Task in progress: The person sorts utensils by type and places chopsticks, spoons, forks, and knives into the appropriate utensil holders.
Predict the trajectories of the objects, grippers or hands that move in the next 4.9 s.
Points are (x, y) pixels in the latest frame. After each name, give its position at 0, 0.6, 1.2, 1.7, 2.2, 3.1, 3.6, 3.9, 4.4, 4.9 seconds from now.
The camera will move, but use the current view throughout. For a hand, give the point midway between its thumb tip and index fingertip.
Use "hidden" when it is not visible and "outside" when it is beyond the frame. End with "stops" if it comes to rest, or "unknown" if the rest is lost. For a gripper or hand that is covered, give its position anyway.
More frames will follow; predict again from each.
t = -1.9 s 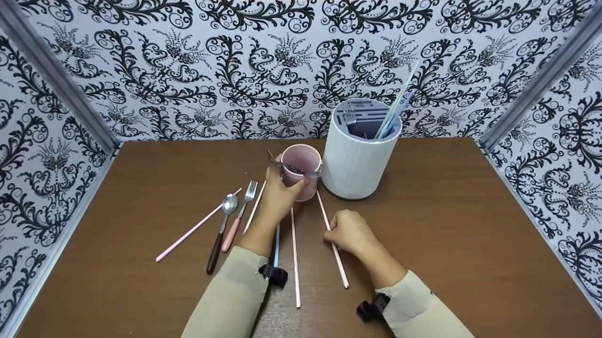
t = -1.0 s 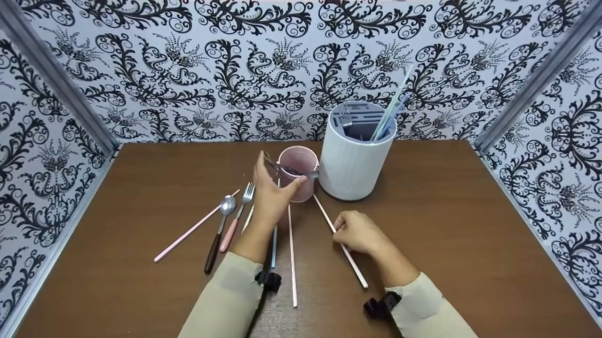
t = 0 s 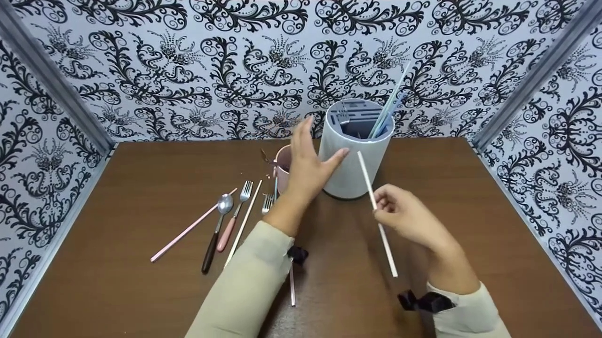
cream white chopstick: (377, 213) (389, 189) (430, 133) (451, 96) (416, 98) (414, 99) (394, 110) (390, 113) (383, 118) (380, 120)
left hand: (331, 135) (344, 135) stops
right hand: (376, 213) (389, 189) (426, 135) (441, 99) (406, 109) (407, 105) (389, 121) (388, 124) (388, 128) (392, 131)

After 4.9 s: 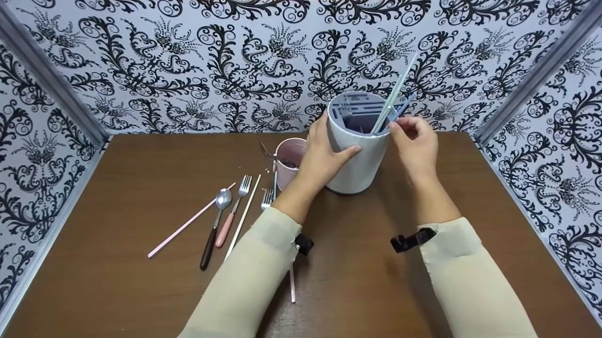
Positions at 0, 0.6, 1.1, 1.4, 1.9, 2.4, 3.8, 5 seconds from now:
pink chopstick: (292, 282) (292, 282) (292, 282) (292, 282) (292, 282) (292, 282) (289, 248) (284, 241)
left hand: (345, 131) (335, 135) (328, 149) (319, 164) (313, 184) (309, 194) (289, 243) (286, 229)
right hand: (395, 125) (390, 152) (388, 162) (393, 157) (390, 156) (384, 158) (374, 161) (375, 163)

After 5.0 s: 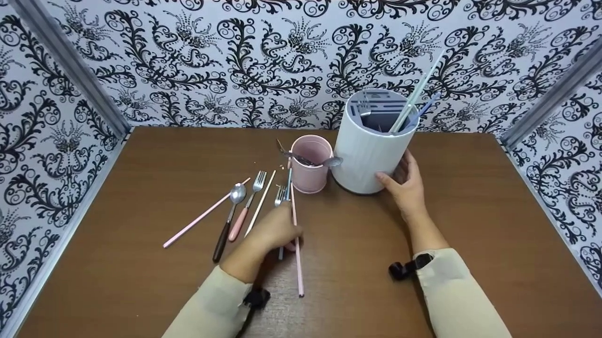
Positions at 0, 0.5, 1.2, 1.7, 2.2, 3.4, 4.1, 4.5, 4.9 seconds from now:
pink chopstick: (296, 239) (305, 234) (329, 159) (335, 89) (355, 76) (400, 99) (411, 111) stops
left hand: (299, 226) (309, 218) (332, 153) (339, 85) (361, 74) (400, 104) (409, 114) (412, 120) (410, 121)

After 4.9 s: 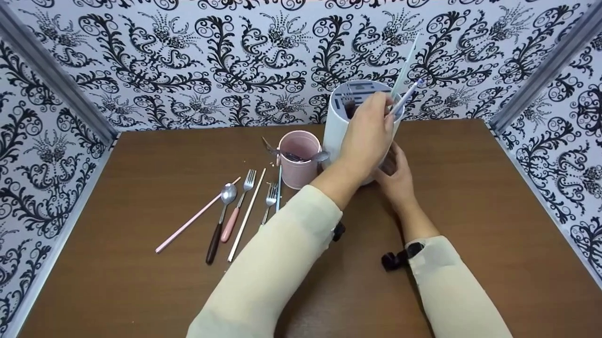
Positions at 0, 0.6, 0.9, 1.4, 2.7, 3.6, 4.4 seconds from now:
light blue chopstick: (278, 197) (278, 197) (278, 197) (278, 197) (278, 197) (272, 208) (271, 209)
left hand: (394, 111) (388, 133) (377, 146) (351, 174) (301, 188) (281, 207) (281, 213)

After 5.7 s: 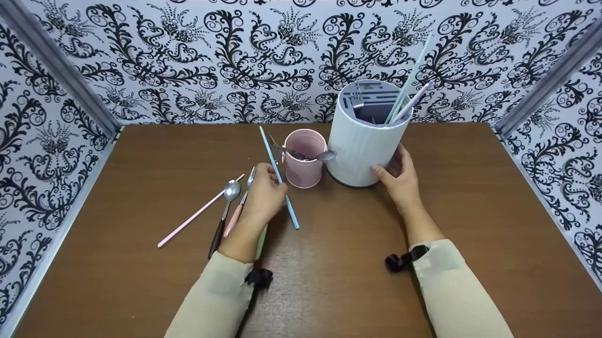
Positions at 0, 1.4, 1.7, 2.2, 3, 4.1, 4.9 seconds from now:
light blue chopstick: (279, 178) (314, 128) (329, 104) (356, 70) (379, 80) (390, 92) (397, 94)
left hand: (280, 180) (322, 138) (339, 116) (367, 85) (384, 95) (391, 104) (390, 104)

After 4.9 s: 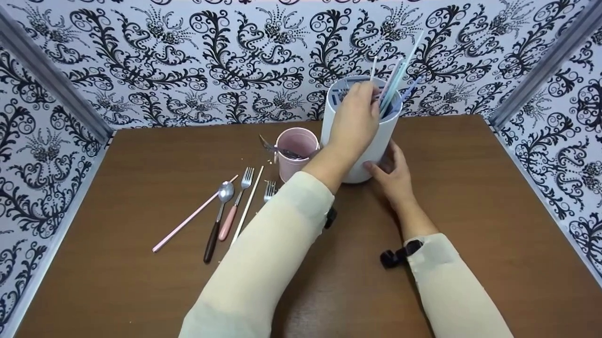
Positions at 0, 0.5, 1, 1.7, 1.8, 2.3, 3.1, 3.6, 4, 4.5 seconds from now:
left hand: (380, 100) (380, 107) (359, 133) (318, 181) (316, 184) (286, 175) (268, 186) (268, 205) (266, 215) (264, 220)

